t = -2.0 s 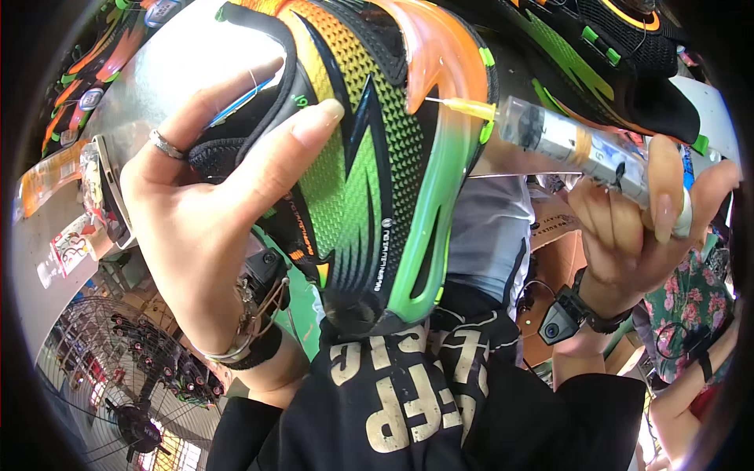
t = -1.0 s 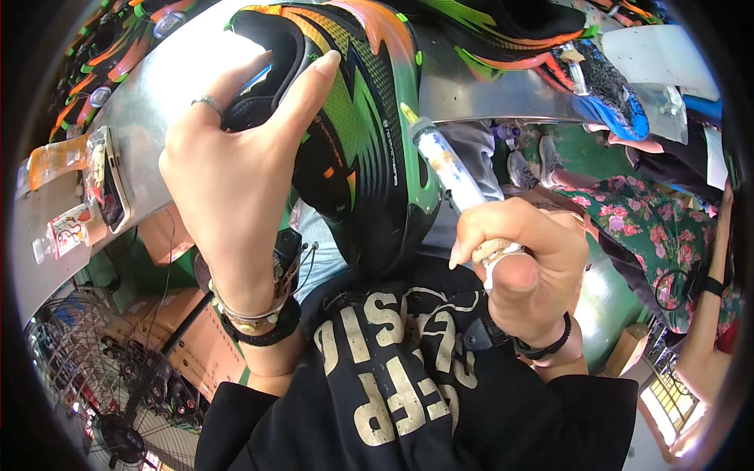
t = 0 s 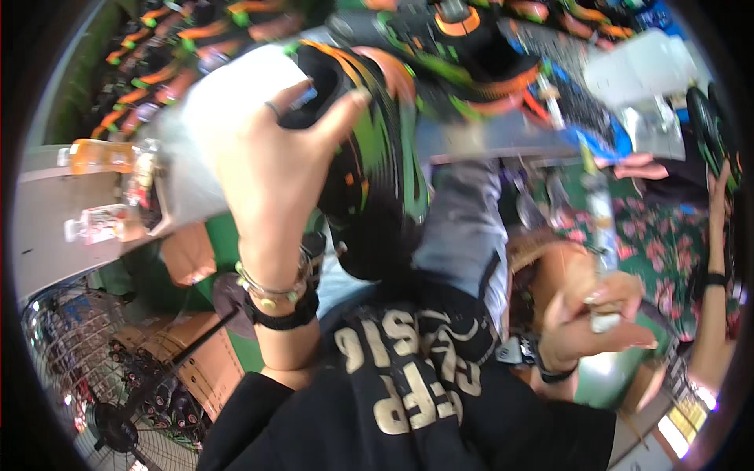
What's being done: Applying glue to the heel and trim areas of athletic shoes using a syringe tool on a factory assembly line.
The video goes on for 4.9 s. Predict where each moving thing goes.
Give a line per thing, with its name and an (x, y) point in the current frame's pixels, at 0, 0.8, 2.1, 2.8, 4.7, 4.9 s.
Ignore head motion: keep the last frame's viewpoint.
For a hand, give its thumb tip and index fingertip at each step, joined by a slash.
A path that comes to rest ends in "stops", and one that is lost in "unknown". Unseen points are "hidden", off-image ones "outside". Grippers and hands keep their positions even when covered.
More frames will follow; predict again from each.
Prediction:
black, green and orange sneaker: (365, 153) (247, 101) (275, 84) stops
black, green and orange sneaker: (454, 53) (454, 53) (401, 133) (418, 135) (411, 147) (422, 143)
glue syringe with yellow tip: (601, 230) hidden (614, 155) (613, 176) (542, 158) (559, 188)
left hand: (360, 100)/(301, 88) (255, 104)/(280, 82) (418, 178)/(481, 156) (456, 181)/(502, 176) (465, 222)/(508, 212) (466, 208)/(504, 208)
right hand: (646, 352)/(593, 290) (614, 118)/(587, 123) (625, 166)/(595, 172) (637, 189)/(613, 181) (622, 161)/(586, 197) (623, 199)/(589, 237)

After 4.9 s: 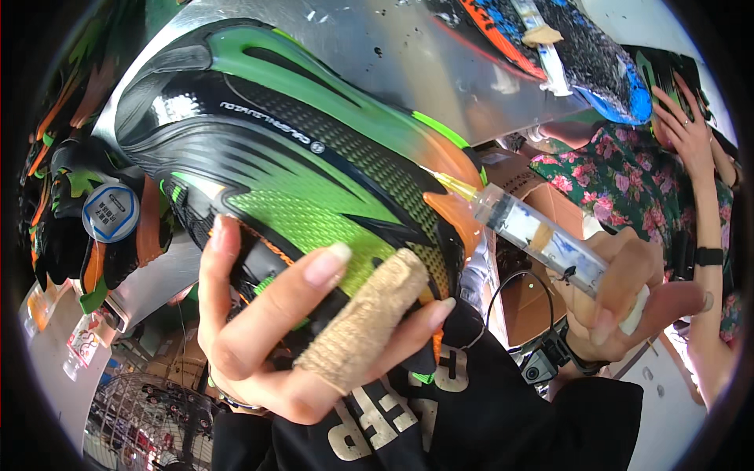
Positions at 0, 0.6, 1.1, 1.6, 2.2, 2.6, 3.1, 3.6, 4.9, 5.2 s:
black, green and orange sneaker: (306, 183) (292, 247) (333, 214) (360, 217) (359, 219) (356, 224) (360, 175) (338, 171) (381, 173) (400, 181)
glue syringe with yellow tip: (542, 239) (553, 290) (520, 260) (575, 234) (567, 235) (585, 215) (640, 119) (601, 261) (538, 308) (543, 319)
left hand: (387, 288)/(439, 311) (430, 308)/(443, 297) (438, 270)/(458, 254) (439, 285)/(474, 282) (439, 317)/(455, 301) (413, 326)/(189, 336) (379, 268)/(348, 264) (364, 259)/(309, 205) (403, 270)/(331, 242) (409, 272)/(338, 260)
right hand: (639, 315)/(573, 323) (654, 344)/(568, 342) (569, 265)/(519, 288) (472, 309)/(517, 266) (462, 308)/(507, 270) (464, 298)/(561, 230) (660, 138)/(629, 115) (661, 333)/(592, 278) (572, 360)/(519, 328) (591, 369)/(534, 346)

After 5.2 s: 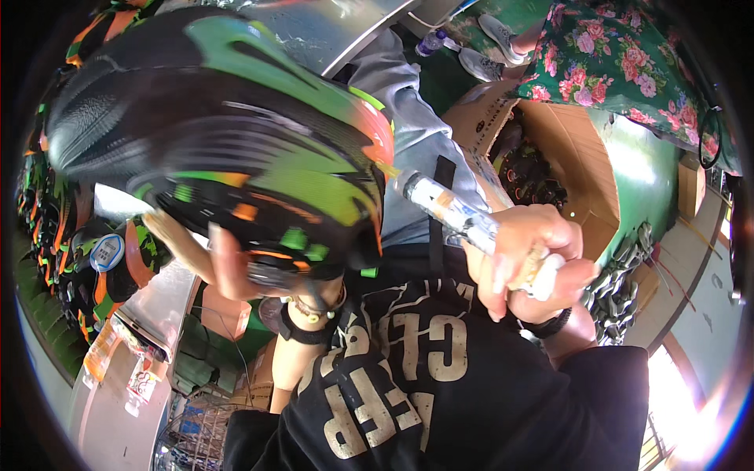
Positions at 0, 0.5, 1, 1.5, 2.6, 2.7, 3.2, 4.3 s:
black, green and orange sneaker: (236, 147) (240, 161) (212, 138) (196, 119) (248, 303) (259, 265) (239, 225) (310, 145)
glue syringe with yellow tip: (462, 220) (438, 257) (384, 292) (345, 307) hidden hidden outside (656, 339)
left hand: (301, 221)/(208, 227) (225, 233)/(193, 205) (200, 247)/(157, 223) (138, 257)/(145, 205) (239, 397)/(109, 373) (302, 360)/(256, 430) (299, 335)/(246, 433) (337, 265)/(241, 437)
right hand: (586, 283)/(477, 265) (579, 431)/(474, 366) outside/(378, 423) (380, 428)/(351, 378) (424, 410)/(680, 85) (409, 431)/outside outside unknown

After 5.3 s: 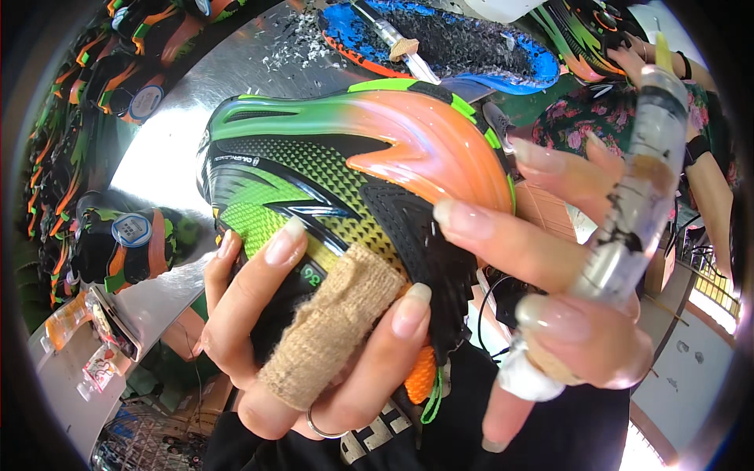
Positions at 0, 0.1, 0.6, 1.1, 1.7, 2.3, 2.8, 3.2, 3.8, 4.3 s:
black, green and orange sneaker: (130, 241) (130, 241) (130, 241) (130, 241) (130, 241) (130, 241) (124, 219) (149, 213) (172, 170) (198, 169)
black, green and orange sneaker: (353, 218) (357, 218) (323, 250) (405, 299) (385, 281) (107, 145) (126, 133) (120, 141) (137, 107) (173, 99)
glue syringe with yellow tip: (624, 206) (618, 199) hidden (620, 215) (631, 142) (460, 28) (481, 19) stops
left hand: (402, 311)/(362, 305) (404, 313)/(369, 302) (310, 358)/(207, 341) (295, 306)/(288, 257) (244, 281)/(224, 229) (161, 204)/(159, 175) (138, 261)/(79, 257) (190, 232)/(170, 243) (244, 203)/(201, 208) (276, 237)/(235, 237)
right hand: (477, 425)/(513, 296) (473, 427)/(503, 297) (610, 445)/(685, 286) (637, 269)/(581, 110) (567, 216)/(612, 110) (476, 70)/(466, 47) (246, 166)/(245, 107) (207, 232)/(193, 182) (180, 191)/(197, 140) (184, 210)/(207, 154)

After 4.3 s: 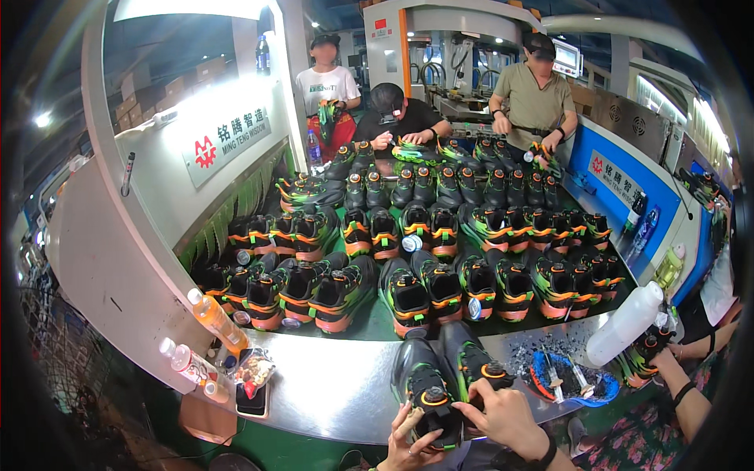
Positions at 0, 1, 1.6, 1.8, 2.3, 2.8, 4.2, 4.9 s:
left hand: (445, 443)/(440, 431) (447, 459)/(444, 435) (385, 400)/(384, 398) (390, 399)/(386, 396) (395, 396)/(389, 390) (398, 398)/(391, 399) (297, 360)/(263, 341) (316, 240)/(241, 113)
right hand: (455, 407)/(473, 395) (454, 425)/(461, 394) (462, 427)/(464, 395) (462, 427)/(463, 395) (462, 425)/(463, 393) stops

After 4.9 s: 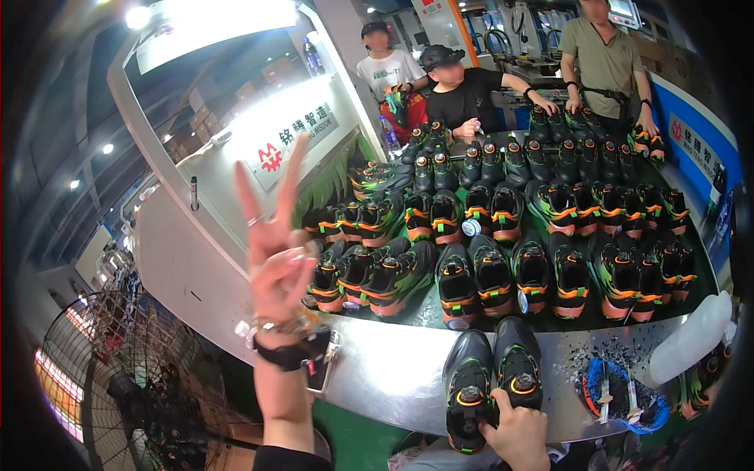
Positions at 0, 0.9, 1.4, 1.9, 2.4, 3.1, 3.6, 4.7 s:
black, green and orange sneaker: (469, 386) (472, 387) (467, 388) (475, 388) (496, 392) (528, 348) (547, 354) (704, 204)
black, green and orange sneaker: (518, 365) (522, 365) (515, 367) (524, 364) (536, 352) (579, 300) (586, 295) hidden
left hand: (299, 250)/(236, 158) (388, 305)/(341, 209) (405, 378)/(400, 367) (410, 379)/(408, 368) (413, 379)/(414, 369) (410, 377)/(414, 368) (412, 383)/(405, 372) (427, 386)/(419, 377)
right hand: (485, 422)/(495, 392) (482, 424)/(498, 397) (472, 422)/(487, 383) (488, 420)/(502, 380) (532, 409)/(531, 348) (564, 374)/(568, 318) (584, 360)/(584, 316) unknown

